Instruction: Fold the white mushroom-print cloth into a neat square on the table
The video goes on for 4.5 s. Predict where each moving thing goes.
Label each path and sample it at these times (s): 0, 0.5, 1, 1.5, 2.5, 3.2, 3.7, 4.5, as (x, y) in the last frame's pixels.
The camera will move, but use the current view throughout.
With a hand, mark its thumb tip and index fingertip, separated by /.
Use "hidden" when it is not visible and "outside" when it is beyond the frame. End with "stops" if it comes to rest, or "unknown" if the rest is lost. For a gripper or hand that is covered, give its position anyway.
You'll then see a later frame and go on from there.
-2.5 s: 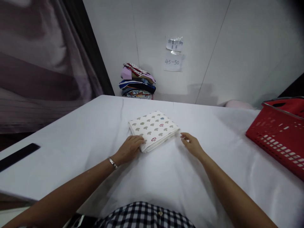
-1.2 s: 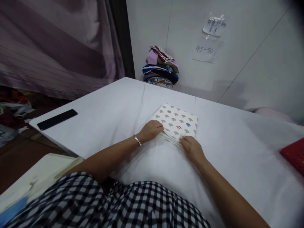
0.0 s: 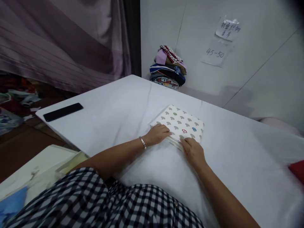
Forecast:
folded white mushroom-print cloth: (179, 126) (179, 127) (179, 128) (179, 128) (175, 130) (179, 135) (177, 134) (176, 135)
left hand: (168, 134)/(172, 135) (160, 134)/(166, 133) (157, 129)/(162, 128) (156, 126)/(156, 121) (174, 150)/(181, 144) (177, 135)/(175, 126) (176, 137)/(173, 126) (175, 129)/(171, 120)
right hand: (184, 144)/(179, 140) (185, 149)/(178, 142) (184, 150)/(175, 142) (183, 154)/(178, 145) (197, 127)/(197, 121) (196, 134)/(196, 138) (193, 128)/(194, 129) (193, 120)/(193, 123)

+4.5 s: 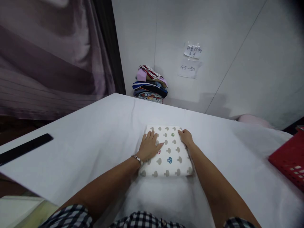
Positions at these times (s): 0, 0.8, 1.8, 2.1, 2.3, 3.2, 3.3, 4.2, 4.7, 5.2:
folded white mushroom-print cloth: (165, 149) (166, 150) (166, 149) (166, 150) (166, 151) (180, 152) stops
left hand: (162, 144)/(157, 135) (161, 138)/(156, 130) (160, 144)/(156, 135) (152, 140)/(149, 135) (151, 143)/(149, 137) (148, 141)/(150, 138) (149, 143)/(150, 142) (154, 143)/(154, 146) (154, 144)/(154, 146) (157, 141)/(155, 147)
right hand: (179, 131)/(180, 134) (180, 130)/(181, 135) (184, 150)/(185, 153) (183, 157)/(185, 155) (185, 160)/(187, 153) (166, 155)/(165, 146) (166, 155)/(165, 146) (161, 156)/(159, 149) (160, 156)/(159, 153) (160, 156)/(157, 153)

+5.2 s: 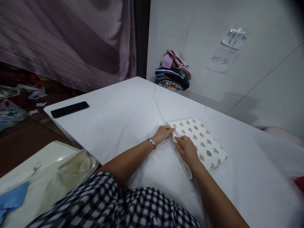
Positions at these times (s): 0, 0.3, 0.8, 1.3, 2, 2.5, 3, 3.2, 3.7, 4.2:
left hand: (175, 129)/(172, 134) (173, 129)/(171, 134) (175, 128)/(171, 134) (173, 129)/(169, 136) (171, 139)/(172, 142) (174, 136)/(172, 142) (175, 133)/(171, 138) (173, 129)/(169, 134) (171, 127)/(168, 130) (175, 125)/(172, 121)
right hand: (176, 143)/(173, 140) (176, 145)/(174, 139) (177, 144)/(174, 139) (176, 144)/(174, 140) (178, 143)/(175, 138) (181, 145)/(177, 142) (182, 165)/(180, 152) (184, 164)/(180, 151) (185, 166)/(180, 152) (185, 168)/(180, 155)

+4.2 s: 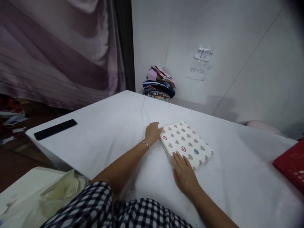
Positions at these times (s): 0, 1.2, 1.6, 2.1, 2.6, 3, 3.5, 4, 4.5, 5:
left hand: (164, 130)/(161, 126) (182, 132)/(179, 125) (181, 132)/(178, 125) (182, 158)/(186, 147) (164, 144)/(163, 144) (169, 155)/(166, 158) (171, 162)/(166, 168) (171, 166)/(165, 170) (170, 168)/(166, 172) (169, 164)/(165, 170)
right hand: (178, 169)/(171, 157) (179, 154)/(180, 142) (186, 150)/(186, 142) (200, 144)/(201, 140) (197, 159)/(197, 150) (171, 138)/(169, 137) (166, 136)/(168, 136) (167, 136)/(168, 136) (169, 141)/(167, 138) (169, 150)/(168, 142)

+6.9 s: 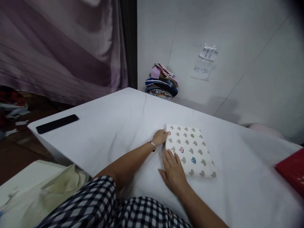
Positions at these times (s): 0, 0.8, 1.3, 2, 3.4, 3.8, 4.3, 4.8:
folded white mushroom-print cloth: (188, 149) (189, 149) (185, 149) (185, 150) (193, 147) stops
left hand: (168, 132)/(166, 137) (176, 133)/(174, 126) (176, 136)/(173, 128) (170, 132)/(169, 129) (176, 147)/(179, 151) (176, 148)/(179, 151) (176, 147)/(178, 150) (172, 143)/(176, 143)
right hand: (160, 169)/(161, 155) (165, 168)/(163, 153) (189, 134)/(191, 129) (205, 159)/(210, 153) (189, 168)/(186, 169) (187, 169)/(186, 168) (188, 170)/(185, 170) (183, 169)/(179, 156)

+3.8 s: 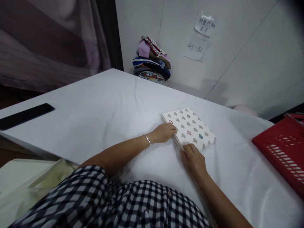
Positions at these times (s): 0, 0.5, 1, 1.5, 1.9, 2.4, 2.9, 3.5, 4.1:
left hand: (173, 133)/(175, 135) (172, 132)/(174, 134) (169, 128)/(172, 128) (165, 117)/(165, 116) (166, 119)/(165, 119) (172, 120)/(170, 119) (173, 115)/(170, 116) (171, 114)/(169, 112) (168, 113)/(168, 114)
right hand: (184, 150)/(182, 149) (184, 150)/(181, 151) (179, 150)/(176, 140) (179, 150)/(177, 140) (187, 154)/(180, 144) (183, 151)/(184, 139) (201, 139)/(203, 132) (198, 126)/(200, 122) (197, 127)/(199, 123)

